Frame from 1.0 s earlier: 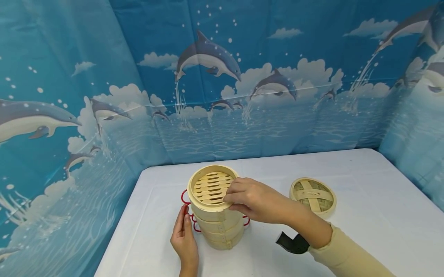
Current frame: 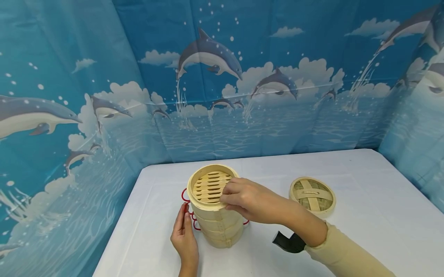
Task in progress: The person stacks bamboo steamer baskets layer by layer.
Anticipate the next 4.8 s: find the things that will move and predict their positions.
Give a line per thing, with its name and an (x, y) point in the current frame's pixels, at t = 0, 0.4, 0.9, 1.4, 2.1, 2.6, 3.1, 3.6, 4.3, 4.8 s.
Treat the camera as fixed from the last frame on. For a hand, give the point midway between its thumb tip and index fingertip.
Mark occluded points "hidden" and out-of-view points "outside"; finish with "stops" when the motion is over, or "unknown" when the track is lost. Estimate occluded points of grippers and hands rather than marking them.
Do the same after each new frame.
woven bamboo steamer lid: (312, 195) (312, 195) (312, 195) (312, 195) (312, 196) (312, 195) (311, 196) (306, 190) (280, 153) (246, 165)
right hand: (231, 208) (230, 208) (241, 197) (296, 176) (314, 189) (316, 193) (318, 193) (310, 185) (284, 148) (249, 159)

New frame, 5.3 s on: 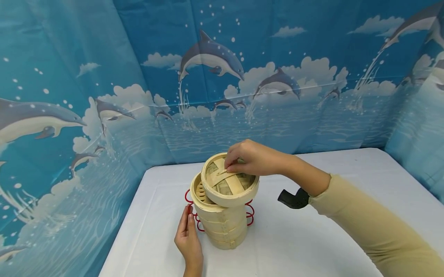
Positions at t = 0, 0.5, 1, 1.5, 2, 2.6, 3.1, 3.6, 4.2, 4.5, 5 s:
woven bamboo steamer lid: (230, 178) (221, 181) (219, 181) (218, 181) (218, 182) (216, 181) stops
right hand: (233, 172) (225, 177) (222, 177) (221, 178) (221, 178) (220, 177) stops

